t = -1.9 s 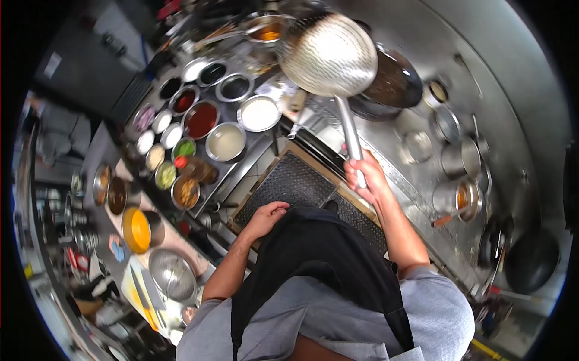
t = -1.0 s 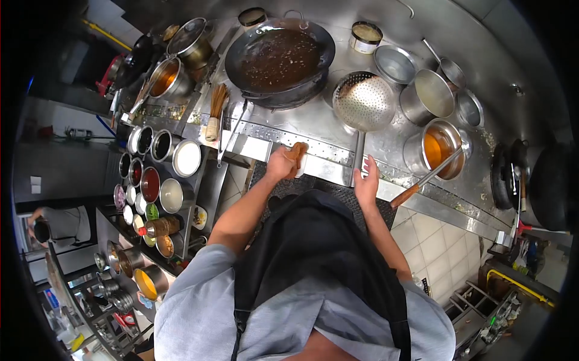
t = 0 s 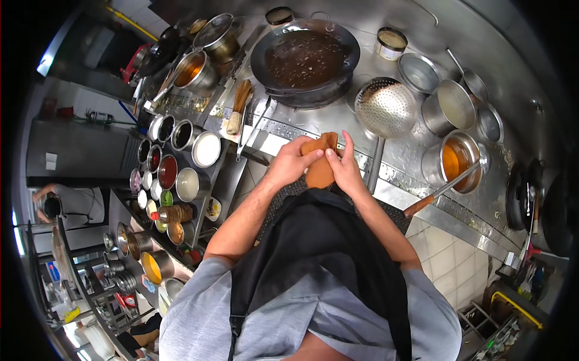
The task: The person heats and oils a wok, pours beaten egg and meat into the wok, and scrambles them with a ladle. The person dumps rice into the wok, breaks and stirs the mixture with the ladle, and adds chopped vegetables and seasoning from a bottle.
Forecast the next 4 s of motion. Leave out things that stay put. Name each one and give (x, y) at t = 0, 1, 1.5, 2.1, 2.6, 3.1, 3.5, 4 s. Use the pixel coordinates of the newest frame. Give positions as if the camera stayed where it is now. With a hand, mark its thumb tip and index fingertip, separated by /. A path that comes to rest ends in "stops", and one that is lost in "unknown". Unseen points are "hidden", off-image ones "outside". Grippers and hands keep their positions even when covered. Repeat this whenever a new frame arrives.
orange cloth: (320, 161) (401, 239) (286, 114) (280, 99) (278, 100) (268, 103) (255, 107) (233, 79)
long metal ladle with wooden grip: (447, 186) (452, 169) (240, 43) (229, 27) (279, 18) (268, 17) (246, 18) (211, 7)
large black wok: (305, 56) (305, 56) (305, 56) (305, 56) (304, 55) (296, 60) (281, 60) (255, 37)
left hand: (321, 153)/(317, 148) (422, 196)/(425, 190) (204, 92)/(208, 87) (198, 60)/(201, 55) (238, 31)/(244, 26) (222, 30)/(231, 28) (198, 35)/(206, 32) (170, 30)/(180, 23)
right hand: (331, 150)/(340, 137) (420, 243)/(407, 226) (303, 101)/(283, 106) (280, 86)/(279, 91) (281, 91)/(279, 91) (271, 94)/(272, 93) (256, 98)/(259, 98) (232, 71)/(238, 70)

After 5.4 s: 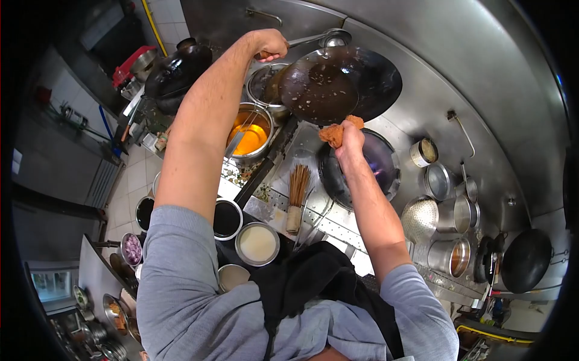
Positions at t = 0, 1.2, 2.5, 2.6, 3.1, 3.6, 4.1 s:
orange cloth: (337, 133) (333, 117) (371, 210) (373, 225) (378, 223) (401, 280) (401, 283)
long metal ladle with wooden grip: (305, 40) (293, 33) (326, 69) (348, 87) (455, 228) (461, 267) (465, 275)
large black wok: (340, 86) (341, 68) (357, 147) (364, 166) (376, 170) stops
left hand: (279, 56)/(286, 56) (277, 57)/(275, 57) (299, 125)/(297, 100) (318, 146)/(317, 118) (419, 261)/(425, 239) (444, 280)/(448, 266) (457, 281)/(454, 278)
right hand: (344, 122)/(344, 121) (338, 106)/(344, 106) (373, 199)/(369, 195) (375, 215)/(371, 211) (370, 217)/(363, 215) (397, 259)/(391, 257) (396, 267)/(392, 262)

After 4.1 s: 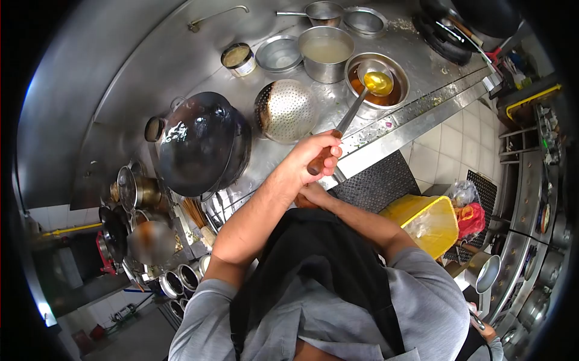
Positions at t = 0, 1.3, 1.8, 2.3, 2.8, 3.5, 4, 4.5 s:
orange cloth: (304, 201) (277, 206) stops
long metal ladle with wooden grip: (350, 116) (155, 194) (162, 226) (236, 178) (304, 137) (176, 209) (163, 215) (182, 222)
left hand: (338, 142)/(340, 137) (171, 218)/(168, 205) (177, 254)/(175, 247) (236, 227)/(239, 201) (298, 192)/(298, 163) (195, 264)/(181, 247) (190, 261)/(176, 249) (210, 256)/(198, 246)
right hand: (292, 187)/(291, 183) (273, 215)/(278, 199) (273, 214)/(275, 197) (293, 215)/(294, 200) (339, 212)/(339, 210) (293, 191)/(289, 195) (287, 197)/(284, 198) (321, 204)/(321, 202)

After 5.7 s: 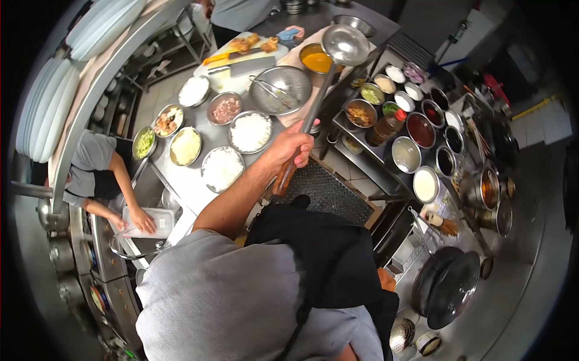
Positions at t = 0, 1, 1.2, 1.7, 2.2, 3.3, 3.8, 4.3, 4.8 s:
long metal ladle with wooden grip: (318, 102) (218, 37) (232, 23) (302, 40) (342, 40) (315, 31) (299, 30) (308, 27) (375, 100)
small steel bowl for diced meat: (225, 109) (216, 101) (213, 87) (358, 103) (385, 108) (359, 115) (346, 90) (344, 75) (372, 125)
left hand: (310, 140)/(319, 123) (246, 92)/(256, 75) (247, 91)/(259, 76) (278, 90)/(279, 76) (304, 75)/(303, 70) (284, 71)/(281, 71) (273, 70)/(274, 68) (264, 67)/(279, 65) (279, 122)/(297, 116)
right hand: (366, 263)/(365, 263) (230, 98)/(232, 96) (226, 90)/(229, 90) (373, 133)/(370, 134) (389, 138)/(385, 140) (371, 148)/(367, 148) (359, 123)/(355, 125) (351, 102)/(346, 105) (365, 140)/(362, 141)

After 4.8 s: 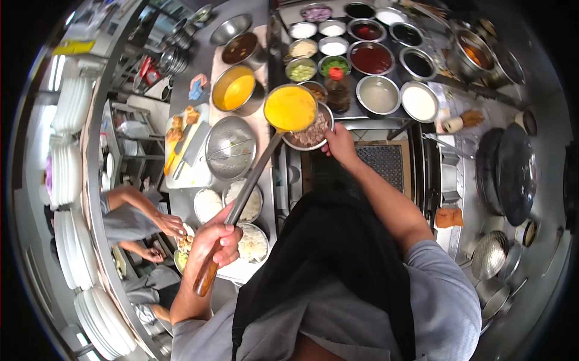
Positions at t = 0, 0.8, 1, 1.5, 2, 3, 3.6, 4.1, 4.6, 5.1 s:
long metal ladle with wooden grip: (255, 173) (511, 183) (514, 182) (513, 172) (515, 165) (492, 147) (492, 147) (492, 147) (492, 147) (503, 152)
small steel bowl for diced meat: (309, 129) (499, 233) (501, 258) (539, 226) hidden (278, 176) (186, 252) (186, 259) hidden hidden
left hand: (229, 229)/(241, 199) (511, 195)/(513, 195) (516, 195)/(516, 193) (500, 190)/(510, 177) (504, 175)/(513, 167) (294, 189)/(299, 188) (191, 262)/(194, 261) (190, 209)/(188, 204) (496, 152)/(497, 150) (485, 144)/(495, 140)
right hand: (326, 130)/(325, 132) (498, 250)/(494, 249) (499, 274)/(496, 274) (538, 236)/(536, 241) unknown

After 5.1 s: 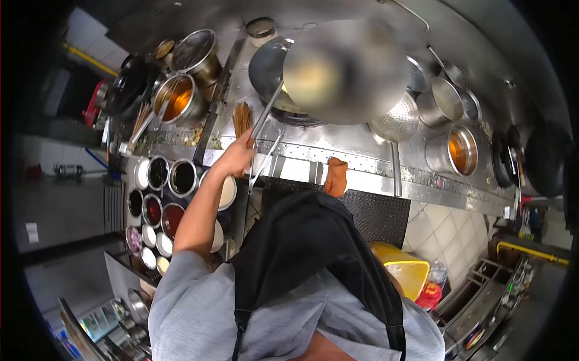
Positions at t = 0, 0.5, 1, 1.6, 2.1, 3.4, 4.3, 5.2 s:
orange cloth: (336, 177) (336, 177) (336, 177) (336, 177) (336, 177) (336, 177) (334, 175) (374, 187)
long metal ladle with wooden grip: (266, 114) (268, 99) (268, 97) (272, 108) (271, 86) (274, 109) (273, 97) (269, 87)
left hand: (251, 151)/(251, 128) (259, 135)/(257, 113) (256, 138)/(253, 118) (256, 153)/(252, 130) (263, 126)/(258, 106) (265, 152)/(261, 131) (259, 137)/(257, 115) (254, 128)/(250, 106)
right hand: (364, 244)/(363, 245) (348, 236)/(348, 235) (352, 229)/(352, 227) (357, 225)/(354, 225) (356, 232)/(354, 231) (354, 230)/(352, 229) (331, 176)/(342, 166) (389, 179)/(370, 174)

